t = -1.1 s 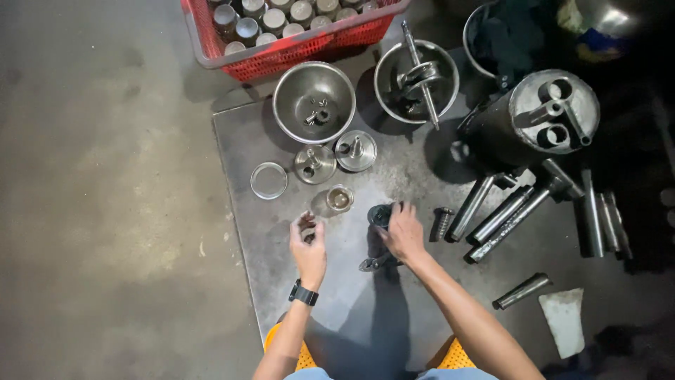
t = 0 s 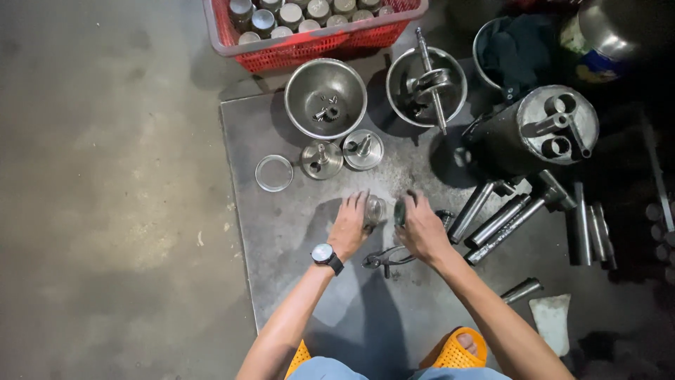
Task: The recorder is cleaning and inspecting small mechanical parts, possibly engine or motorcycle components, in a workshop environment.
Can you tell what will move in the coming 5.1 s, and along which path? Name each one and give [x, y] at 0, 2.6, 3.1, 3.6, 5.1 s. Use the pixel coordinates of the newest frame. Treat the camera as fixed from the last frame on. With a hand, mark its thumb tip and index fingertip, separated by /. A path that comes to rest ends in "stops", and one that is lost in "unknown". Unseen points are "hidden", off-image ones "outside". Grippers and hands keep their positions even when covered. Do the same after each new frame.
small glass jar: [372, 211] hidden hidden hidden [375, 232]
round jar lid: [400, 212] hidden hidden hidden [377, 229]

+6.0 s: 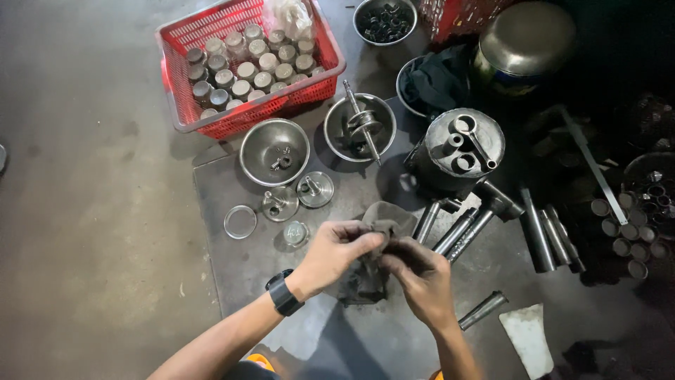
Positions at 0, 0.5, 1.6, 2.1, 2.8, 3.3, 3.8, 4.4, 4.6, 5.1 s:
grey-brown rag: [371, 253] [371, 255] [419, 289] [429, 294] [413, 277] [390, 257] [390, 267] [387, 267] stops
caged needle roller bearing: [463, 164] [463, 164] [463, 164] [463, 164] [394, 219] hidden hidden [390, 244] [378, 233] [385, 247]
left hand: [374, 237]/[382, 237] [366, 227]/[367, 233] [403, 264]/[406, 258] [422, 198]/[426, 181] [388, 241]/[388, 212] [374, 264]/[362, 226] [361, 267]/[365, 256] [355, 258]/[353, 253] [356, 260]/[352, 255] [352, 263]/[355, 252]
right hand: [386, 258]/[385, 244] [405, 250]/[399, 244] [458, 256]/[450, 250] [437, 336]/[420, 312] [452, 253]/[414, 251] [411, 232]/[407, 229] [411, 239]/[404, 237] [408, 243]/[403, 236] [399, 248]/[400, 226] [405, 239]/[396, 241]

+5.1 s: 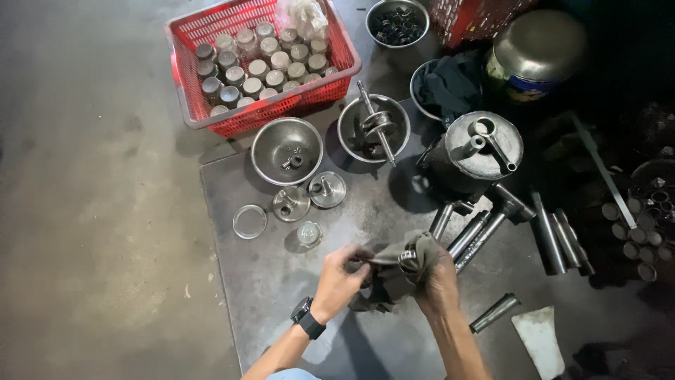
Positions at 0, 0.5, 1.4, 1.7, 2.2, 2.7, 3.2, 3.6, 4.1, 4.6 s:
grey-brown rag: [399, 270] [391, 273] [392, 276] [393, 274] [390, 275] [387, 278] [386, 277] [383, 275] [389, 270] [387, 271]
caged needle roller bearing: [408, 255] [393, 254] [395, 244] [395, 243] [402, 260] [390, 248] [402, 257] [393, 252] [378, 244] [372, 242]
left hand: [365, 264]/[368, 253] [357, 266]/[370, 244] [349, 261]/[363, 243] [348, 261]/[362, 244] [350, 256]/[360, 244] [353, 253]/[359, 242] [356, 250]/[345, 258] [352, 248]/[353, 245] [361, 254]/[361, 237] [361, 264]/[361, 239]
right hand: [421, 241]/[410, 242] [405, 263]/[403, 238] [410, 266]/[412, 234] [412, 271]/[412, 238] [407, 258]/[408, 244] [400, 268]/[407, 237] [412, 251]/[406, 240] [407, 250]/[402, 244] [402, 247]/[389, 239] [391, 258]/[392, 239]

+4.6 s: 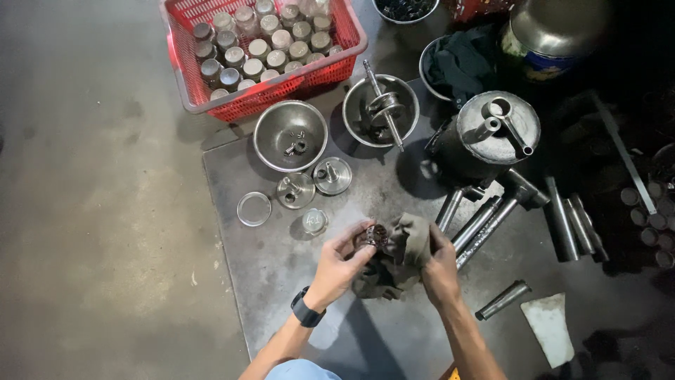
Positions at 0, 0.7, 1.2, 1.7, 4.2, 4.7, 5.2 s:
grey-brown rag: [399, 256] [386, 264] [386, 261] [378, 260] hidden hidden hidden
steel connecting rod: [513, 129] [513, 129] [513, 129] [513, 129] hidden [517, 138] [503, 141]
left hand: [372, 250]/[372, 224] [373, 253]/[369, 225] [372, 250]/[374, 238] [367, 245]/[372, 240] unknown
right hand: [403, 244]/[405, 224] [385, 248]/[381, 244] [392, 243]/[389, 235] [376, 251]/[375, 239] unknown

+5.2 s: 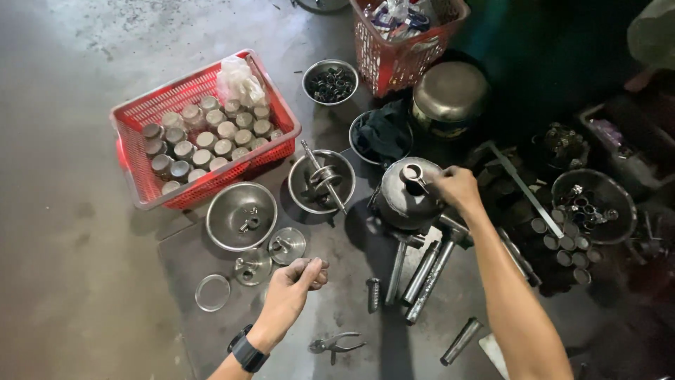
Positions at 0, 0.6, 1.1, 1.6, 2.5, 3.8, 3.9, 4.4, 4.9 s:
caged needle roller bearing: hidden hidden [308, 252] [330, 265] [341, 278] stops
steel connecting rod: [424, 183] [340, 269] [317, 306] [322, 316] [321, 318] [331, 307] stops
cylindrical steel crank pin: hidden [367, 288] [358, 270] [362, 268] [353, 279] [347, 279] stops
left hand: [317, 264]/[325, 273] [306, 241]/[324, 232] [308, 260]/[319, 257] [332, 277]/[331, 255] [346, 292]/[340, 269] [327, 281]/[333, 266] stops
right hand: [427, 180]/[438, 183] [360, 293]/[360, 298] [359, 281]/[352, 266] [361, 281]/[362, 258] [354, 289]/[351, 270] [345, 288]/[345, 273] [345, 288]/[344, 272] stops

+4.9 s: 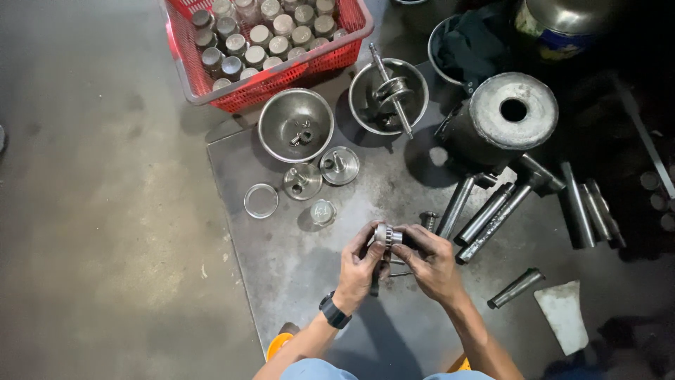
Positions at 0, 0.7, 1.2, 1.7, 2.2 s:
steel connecting rod: [377, 264] [370, 274] [366, 264] [517, 267] hidden
cylindrical steel crank pin: [397, 237] [362, 249] [343, 244] hidden hidden
left hand: [382, 241]/[385, 223] [353, 231]/[368, 235] [338, 221]/[351, 229] unknown
right hand: [393, 248]/[392, 231] [405, 241]/[399, 231] [379, 287]/[376, 288] [508, 290]/[503, 272] [533, 322]/[548, 326]

